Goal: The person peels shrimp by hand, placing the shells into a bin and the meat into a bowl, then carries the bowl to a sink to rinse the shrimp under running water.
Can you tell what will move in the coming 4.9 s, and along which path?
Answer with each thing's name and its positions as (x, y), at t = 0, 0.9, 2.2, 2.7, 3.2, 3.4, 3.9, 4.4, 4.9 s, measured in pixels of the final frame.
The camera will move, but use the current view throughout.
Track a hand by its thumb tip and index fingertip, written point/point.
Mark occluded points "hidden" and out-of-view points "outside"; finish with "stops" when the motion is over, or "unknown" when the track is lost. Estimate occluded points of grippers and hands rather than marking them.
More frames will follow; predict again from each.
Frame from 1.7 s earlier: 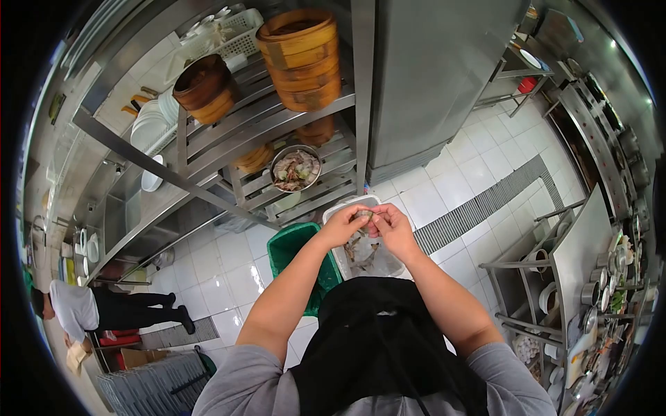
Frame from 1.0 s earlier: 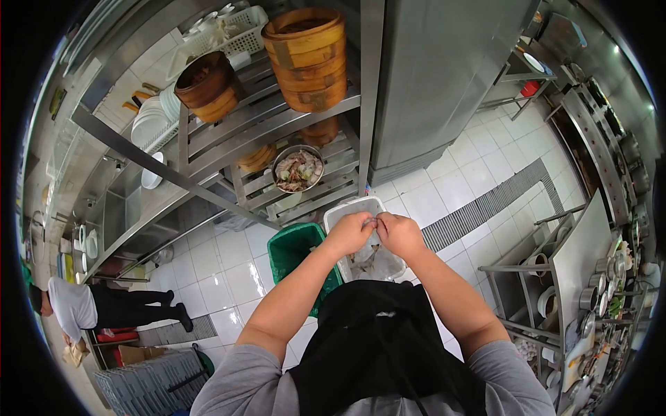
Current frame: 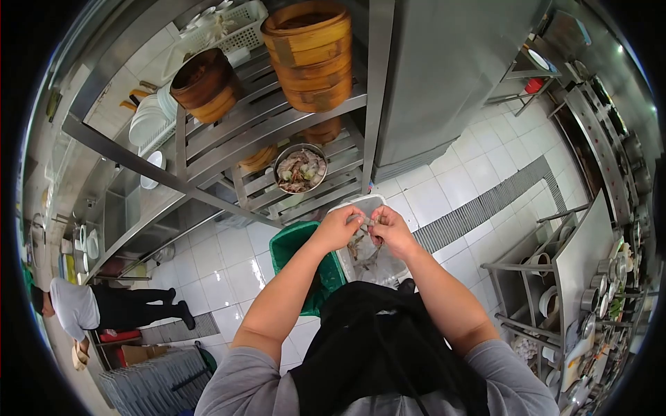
raw shrimp: (365, 223) (304, 172) hidden hidden hidden hidden hidden hidden hidden
raw shrimp: hidden hidden (379, 240) (407, 213) (392, 224) (390, 230) (386, 228) (389, 215) (389, 214)
left hand: (361, 216)/(361, 214) (295, 150)/(290, 150) (371, 234)/(377, 219) (383, 233)/(376, 228) (385, 224)/(391, 211) (386, 221)/(386, 216) (382, 219)/(386, 221) (388, 218)/(393, 213) (381, 212)/(386, 199)
right hand: (371, 225)/(374, 216) (374, 225)/(380, 210) (378, 224)/(377, 225) (401, 215)/(404, 208) (392, 216)/(394, 222) (394, 213)/(395, 217) (396, 221)/(393, 217) (400, 217)/(395, 215) (394, 218)/(394, 212)

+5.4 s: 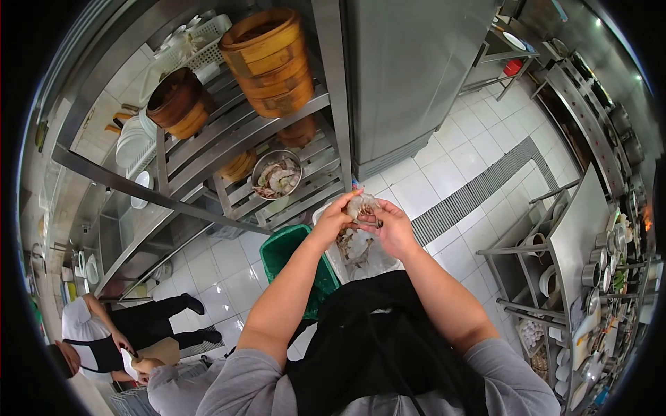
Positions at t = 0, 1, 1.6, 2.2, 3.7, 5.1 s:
raw shrimp: (361, 206) (358, 217) (367, 224) (348, 217) (279, 177) hidden
left hand: (356, 208)/(361, 194) (358, 216)/(358, 217) (364, 222)/(362, 213) (345, 212)/(345, 210) (260, 155)/(259, 156) (256, 170)/(249, 162)
right hand: (377, 202)/(371, 200) (366, 219)/(366, 211) (372, 216)/(369, 215) (354, 221)/(360, 215) (374, 225)/(372, 219) (368, 234)/(366, 227)

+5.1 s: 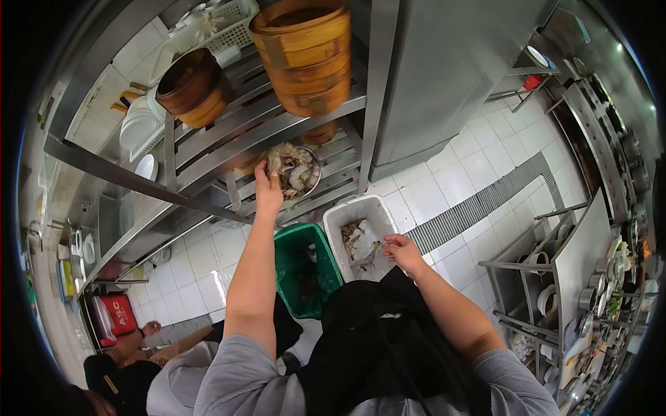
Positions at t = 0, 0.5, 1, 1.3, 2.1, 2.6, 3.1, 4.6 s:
raw shrimp: (279, 159) (385, 216) (402, 229) (395, 231) (393, 207) (385, 220) (387, 217) (382, 218)
left hand: (273, 168)/(266, 158) (370, 220)/(376, 204) (393, 233)/(391, 225) (389, 236)/(382, 237) (390, 215)/(386, 205) (381, 216)/(378, 219) (386, 212)/(394, 209) (363, 220)/(370, 206)
right hand: (385, 244)/(383, 237) (387, 219)/(385, 212) (396, 226)/(400, 226) (392, 229)/(399, 225) (391, 202)/(394, 207) (393, 210)/(387, 211) (402, 206)/(394, 203) (391, 212)/(382, 209)

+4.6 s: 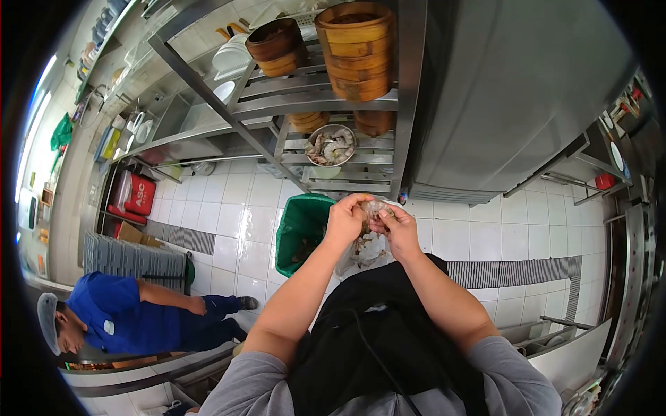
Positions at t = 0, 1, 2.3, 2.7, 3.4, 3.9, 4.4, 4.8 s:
raw shrimp: (374, 211) (347, 217) (346, 207) (344, 206) (330, 147) (330, 147) (330, 147) hidden
raw shrimp: hidden hidden hidden hidden hidden (315, 154) (310, 155) (316, 191)
left hand: (356, 203)/(368, 195) (344, 220)/(348, 214) (341, 206)/(343, 202) (338, 196)/(340, 195) (308, 153)/(310, 150) (312, 143)/(315, 143) (304, 144)/(310, 141) (298, 165)/(306, 165)
right hand: (382, 209)/(377, 203) (360, 208)/(360, 209) (357, 202)/(357, 198) (350, 216)/(356, 211) (360, 234)/(374, 224) (357, 235)/(368, 229) (333, 207)/(342, 199) (332, 184)/(316, 187)

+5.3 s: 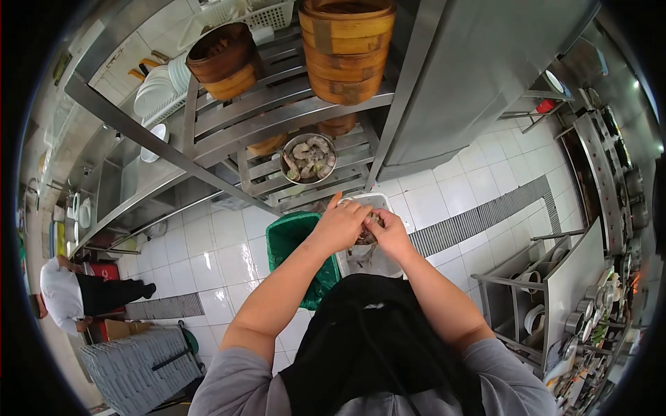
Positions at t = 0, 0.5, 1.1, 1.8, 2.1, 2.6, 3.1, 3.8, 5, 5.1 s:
raw shrimp: (369, 225) (399, 215) (382, 212) (372, 224) (374, 224) (368, 222) (388, 214) (417, 221) (379, 226) (373, 228)
left hand: (359, 222)/(368, 205) (371, 233)/(365, 229) (375, 215)/(377, 205) (366, 215)/(366, 207) (365, 214)/(366, 206) (369, 211)/(372, 214) (381, 218)/(386, 210) (402, 212)/(409, 205) (375, 217)/(378, 216) (369, 218)/(369, 220)
right hand: (366, 217)/(366, 210) (394, 213)/(398, 206) (382, 204)/(384, 208) (377, 202)/(378, 206) (378, 202)/(378, 204) (376, 210)/(371, 208) (393, 219)/(388, 213) (429, 230)/(431, 220) (384, 222)/(381, 218) (380, 223)/(377, 217)

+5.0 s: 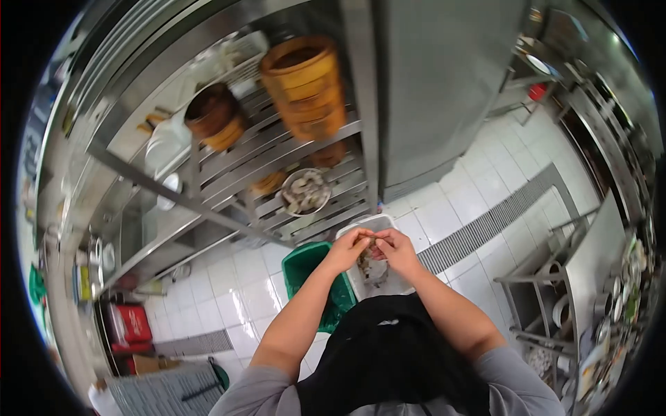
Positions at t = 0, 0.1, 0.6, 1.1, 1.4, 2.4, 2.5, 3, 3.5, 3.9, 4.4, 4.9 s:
raw shrimp: (373, 243) (368, 246) (356, 250) (369, 250) (355, 246) (308, 192) hidden hidden hidden hidden hidden hidden
raw shrimp: hidden hidden hidden hidden hidden hidden hidden (288, 184) (348, 232) (382, 266) (433, 250) (420, 245)
left hand: (368, 236)/(371, 234) (363, 237)/(364, 239) (356, 241)/(358, 248) (363, 249)/(363, 240) (352, 238)/(352, 233) (299, 190)/(301, 182) (297, 198)/(302, 190) (291, 195)/(296, 186) (349, 246)/(344, 231) (382, 264)/(393, 247) (432, 254)/(429, 249) (417, 247)/(427, 229)
right hand: (377, 239)/(374, 236) (372, 241)/(369, 235) (363, 250)/(362, 243) (371, 238)/(369, 239) (362, 241)/(364, 237) (380, 239)/(382, 229) (378, 243)/(385, 233) (396, 252)/(396, 248) (350, 238)/(350, 233) (383, 253)/(381, 252) (438, 254)/(444, 250) (424, 249)/(422, 237)

